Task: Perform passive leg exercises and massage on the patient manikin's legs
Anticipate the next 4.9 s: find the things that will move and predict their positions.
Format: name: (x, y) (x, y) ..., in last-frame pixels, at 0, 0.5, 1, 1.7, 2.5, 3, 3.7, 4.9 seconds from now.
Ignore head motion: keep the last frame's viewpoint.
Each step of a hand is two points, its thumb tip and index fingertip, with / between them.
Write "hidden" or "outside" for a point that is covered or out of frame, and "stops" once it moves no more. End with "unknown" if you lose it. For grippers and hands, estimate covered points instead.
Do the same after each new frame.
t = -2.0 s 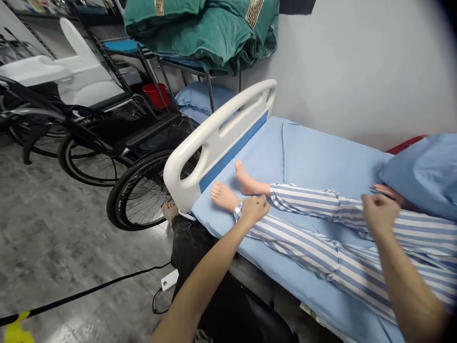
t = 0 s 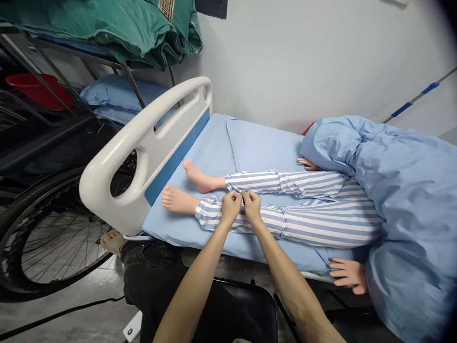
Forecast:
left hand: (240, 196)/(236, 203) (243, 195)/(238, 202) (265, 201)/(262, 210) (267, 203)/(261, 210) (284, 206)/(279, 213) (298, 203)/(294, 211) (299, 208)/(296, 214) (296, 202)/(293, 209)
right hand: (244, 192)/(250, 203) (264, 193)/(270, 203) (266, 192)/(272, 203) (274, 203)/(281, 213) (296, 198)/(301, 210) (301, 198)/(303, 211) (320, 206)/(326, 220) (338, 210)/(344, 222)

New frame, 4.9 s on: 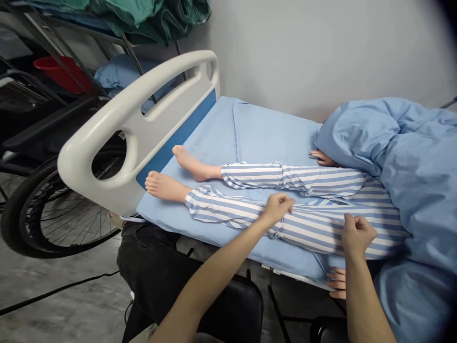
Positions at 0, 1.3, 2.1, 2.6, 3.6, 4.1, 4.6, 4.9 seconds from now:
left hand: (293, 201)/(289, 208) (210, 183)/(207, 189) (219, 182)/(215, 189) (228, 180)/(223, 188) (240, 186)/(234, 193) (258, 196)/(252, 202) (282, 196)/(275, 202) (279, 197)/(272, 204)
right hand: (346, 214)/(350, 229) (216, 189)/(221, 197) (238, 180)/(249, 192) (242, 189)/(249, 200) (267, 194)/(274, 205) (275, 194)/(282, 206) (271, 198)/(274, 206) (317, 203)/(324, 219)

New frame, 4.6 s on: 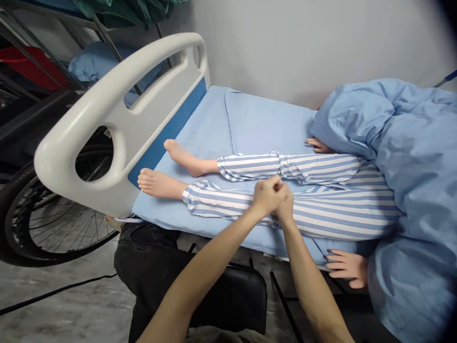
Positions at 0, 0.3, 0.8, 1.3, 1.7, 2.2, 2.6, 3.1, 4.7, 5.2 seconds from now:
left hand: (281, 186)/(274, 192) (278, 187)/(271, 195) (288, 191)/(280, 199) (306, 201)/(299, 207) (305, 202)/(298, 208) (275, 189)/(268, 194) (210, 184)/(204, 190) (211, 189)/(210, 193) (200, 171)/(196, 171) (193, 169)/(195, 170)
right hand: (270, 189)/(273, 197) (316, 190)/(324, 205) (331, 194)/(333, 207) (330, 195)/(332, 209) (359, 199)/(364, 211) (356, 200)/(359, 212) (353, 201)/(356, 211) (242, 178)/(249, 185) (203, 164)/(205, 165) (201, 166)/(206, 164)

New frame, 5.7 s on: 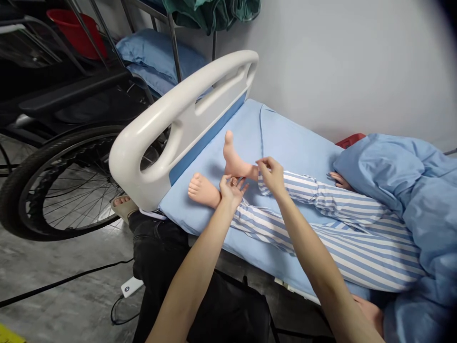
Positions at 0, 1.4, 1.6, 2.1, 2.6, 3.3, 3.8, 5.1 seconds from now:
manikin leg in striped pajamas: (308, 191) (306, 189) (307, 190) (319, 183) (348, 167) (301, 193) (304, 187) (305, 190)
left hand: (231, 176)/(231, 183) (232, 176)/(234, 175) (232, 176)/(234, 175) (241, 162)/(246, 160) (314, 100)/(324, 103) (233, 174)/(234, 175) (237, 164)/(239, 165) (234, 173)/(235, 174)
right hand: (261, 164)/(257, 166) (338, 206)/(334, 201) (338, 206)/(335, 202) (349, 205)/(343, 200) (365, 208)/(358, 203) (329, 206)/(328, 200) (335, 201)/(332, 198) (327, 204)/(327, 199)

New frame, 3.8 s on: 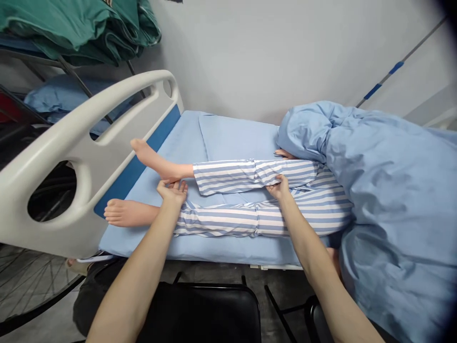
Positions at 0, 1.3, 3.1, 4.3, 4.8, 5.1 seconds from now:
manikin leg in striped pajamas: (248, 219) (248, 219) (248, 219) (248, 219) (235, 234) (237, 234)
left hand: (170, 178)/(173, 178) (171, 187)/(174, 188) (157, 180)/(169, 175) (148, 232)/(162, 218) (146, 240)/(142, 234) (144, 241)/(142, 234)

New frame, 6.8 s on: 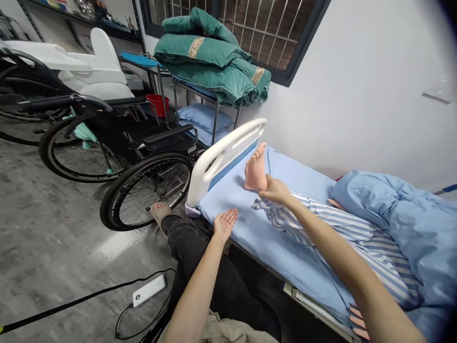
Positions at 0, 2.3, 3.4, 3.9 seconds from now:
manikin leg in striped pajamas: (325, 232) (311, 220) (301, 249) (301, 248)
left hand: (226, 214)/(230, 208) (227, 215)/(232, 211) (235, 222)/(234, 219) (232, 220)/(233, 222)
right hand: (259, 192)/(264, 183) (275, 176)/(281, 170) (237, 218)/(242, 210) (238, 218)/(244, 210)

